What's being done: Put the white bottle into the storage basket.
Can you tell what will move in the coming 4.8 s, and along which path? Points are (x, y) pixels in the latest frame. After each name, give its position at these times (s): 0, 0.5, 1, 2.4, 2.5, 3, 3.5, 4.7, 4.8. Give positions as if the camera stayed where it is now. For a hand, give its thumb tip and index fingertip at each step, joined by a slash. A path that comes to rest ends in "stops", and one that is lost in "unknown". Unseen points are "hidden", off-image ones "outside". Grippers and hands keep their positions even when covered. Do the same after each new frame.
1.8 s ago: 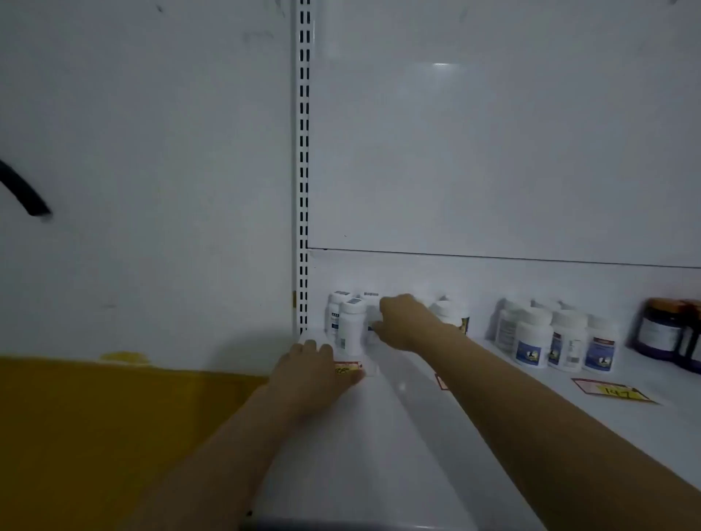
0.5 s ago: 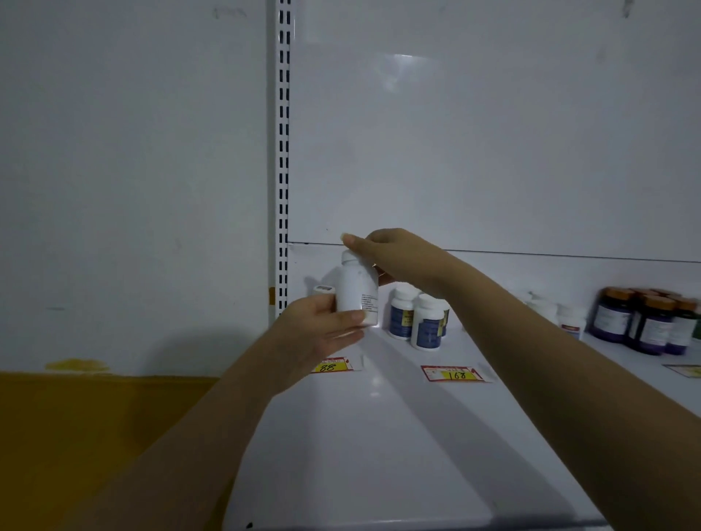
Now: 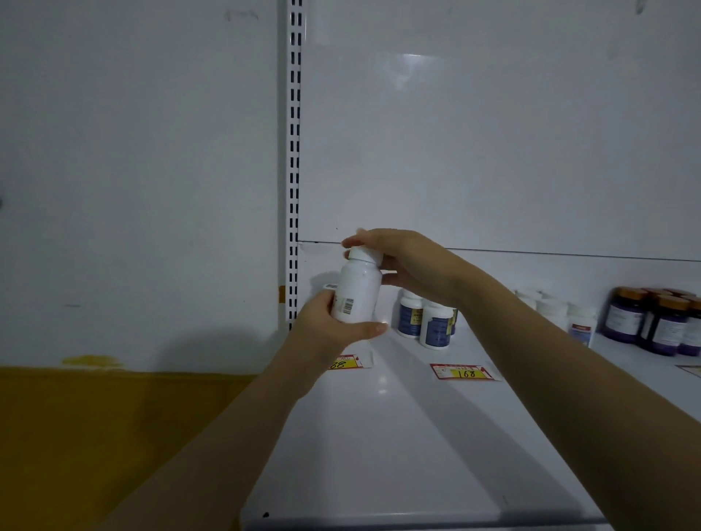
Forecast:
white bottle with blue stripe: (357, 286) (367, 290) (368, 288) (141, 318) (94, 332) outside (15, 502) outside outside
left hand: (385, 322)/(358, 298) (381, 322)/(369, 300) (381, 318)/(367, 295) (103, 398)/(88, 375) (44, 427)/(23, 407) outside outside outside outside
right hand: (358, 237)/(342, 249) (370, 245)/(351, 242) (365, 262)/(360, 260) (120, 296)/(132, 279) (66, 315)/(85, 297) outside (37, 488)/(25, 488) outside outside

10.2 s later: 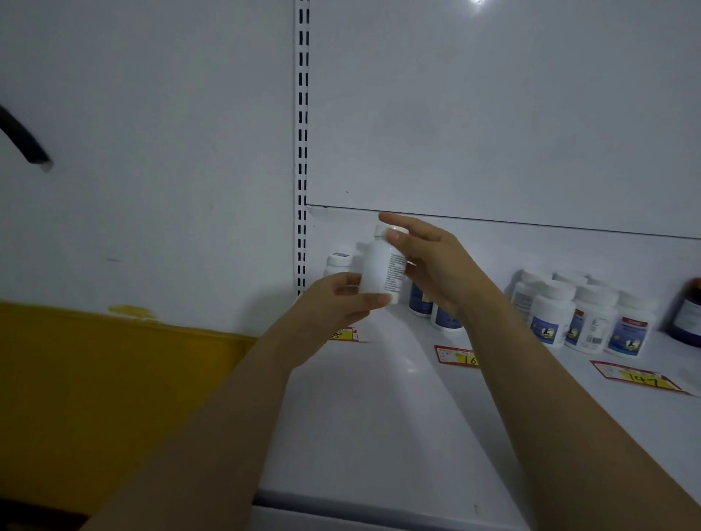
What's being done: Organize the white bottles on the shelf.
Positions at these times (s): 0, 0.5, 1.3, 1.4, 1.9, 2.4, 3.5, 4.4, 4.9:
white bottle with blue stripe: (384, 266) (383, 266) (373, 278) (371, 280) (341, 260) (386, 308) (350, 281) (340, 277) (340, 277)
white bottle with blue stripe: (337, 265) (337, 265) (337, 265) (337, 265) (337, 265) (337, 265) (337, 265) (326, 284) (363, 269)
left hand: (390, 300)/(381, 283) (392, 304)/(390, 287) (382, 307)/(373, 282) (382, 308)/(370, 280) (355, 277)/(342, 242) (392, 284)/(388, 310) (386, 349)/(336, 303) (386, 348)/(334, 300) (385, 300)/(364, 278)
right hand: (387, 233)/(377, 216) (393, 232)/(377, 212) (372, 248)/(370, 233) (373, 251)/(372, 235) (342, 268)/(347, 229) (379, 267)/(380, 281) (358, 270)/(371, 262) (327, 260)/(321, 247) (354, 225)/(359, 221)

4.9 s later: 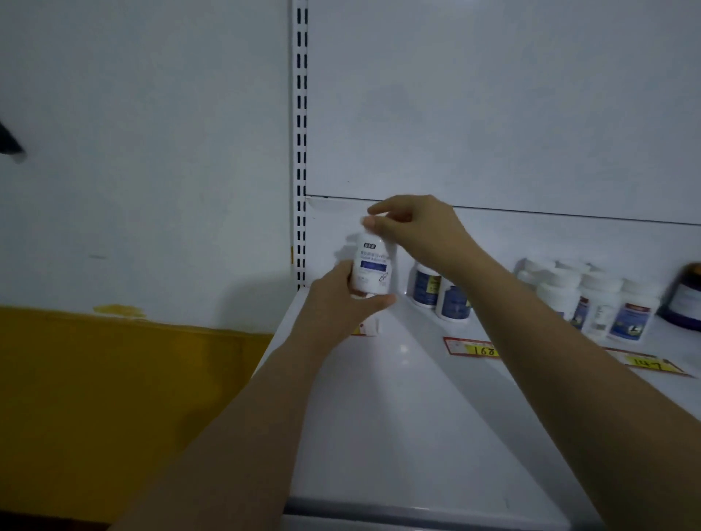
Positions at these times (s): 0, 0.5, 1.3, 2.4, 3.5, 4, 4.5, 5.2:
white bottle with blue stripe: (373, 261) (390, 273) (396, 271) (355, 256) (383, 269) (355, 257) (335, 268) (340, 272)
left hand: (395, 292)/(371, 270) (403, 309)/(381, 282) (412, 310)/(400, 288) (364, 275)/(355, 238) (397, 300)/(373, 270) (383, 299)/(345, 271) (388, 336)/(326, 290) (395, 334)/(341, 275)
right hand: (363, 215)/(366, 211) (380, 228)/(387, 230) (399, 232)/(386, 229) (346, 271)/(352, 230) (380, 241)/(379, 230) (357, 224)/(355, 210) (333, 249)/(330, 235) (399, 224)/(393, 212)

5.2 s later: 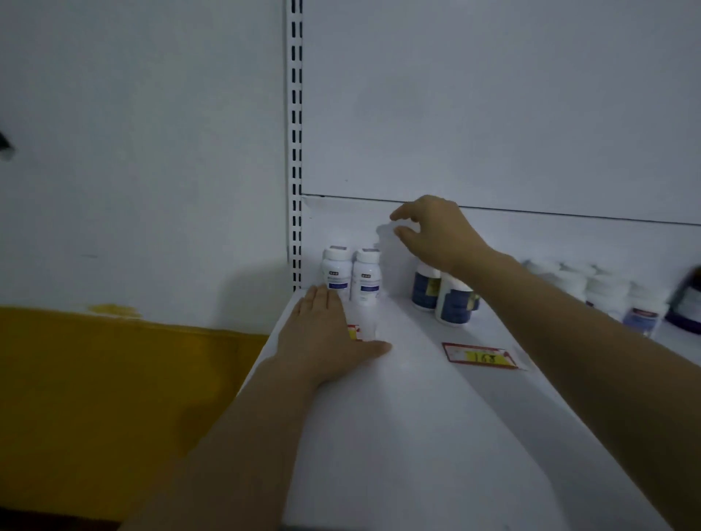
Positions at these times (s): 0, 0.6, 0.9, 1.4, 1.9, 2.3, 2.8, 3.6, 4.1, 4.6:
white bottle with blue and gold label: (455, 300) (549, 306) outside (658, 306) (661, 297) (628, 294) (613, 296) (615, 304) (676, 312) (290, 345)
left hand: (394, 341)/(338, 277) (513, 372)/(431, 320) (538, 330)/(528, 302) (537, 307)/(527, 305) (528, 310)/(515, 282) (513, 314)/(487, 276) (497, 316)/(476, 273) (531, 335)/(489, 307) (518, 352)/(464, 319) (248, 389)/(187, 372)
right hand: (398, 225)/(392, 212) (465, 264)/(455, 248) (512, 239)/(504, 240) (513, 241)/(493, 260) (536, 241)/(504, 226) (520, 254)/(507, 224) (511, 280)/(508, 239) (521, 261)/(514, 243) (548, 254)/(538, 231) (239, 256)/(234, 207)

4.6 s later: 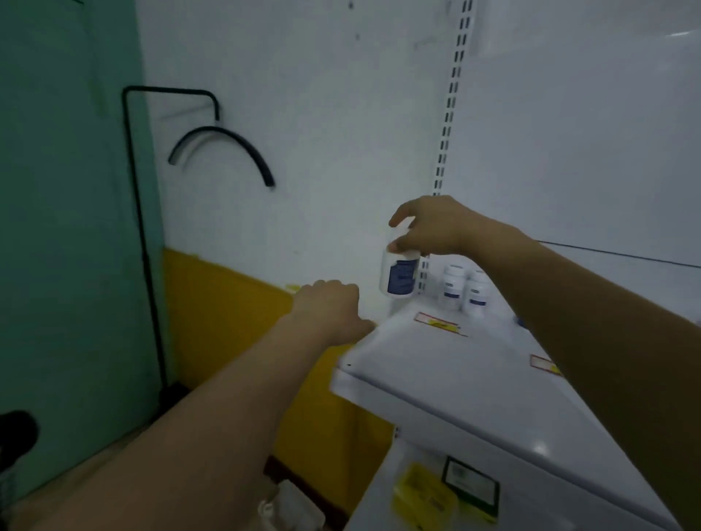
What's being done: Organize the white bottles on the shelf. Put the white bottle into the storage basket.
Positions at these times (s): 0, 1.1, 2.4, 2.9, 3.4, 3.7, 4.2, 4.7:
white bottle with blue and gold label: (400, 266) (207, 306) (271, 513) (267, 502) (267, 502) (267, 502) hidden hidden
left hand: (376, 317)/(348, 302) (201, 339)/(187, 337) (256, 524)/(249, 518) (254, 501)/(249, 495) (248, 359)/(240, 353) (254, 305)/(247, 296) (352, 275)/(350, 262) (666, 381)/(635, 349)
right hand: (386, 243)/(388, 222) (207, 309)/(215, 299) (272, 515)/(276, 505) (270, 490)/(273, 479) (275, 346)/(273, 339) (279, 288)/(279, 280) (386, 266)/(393, 258) outside

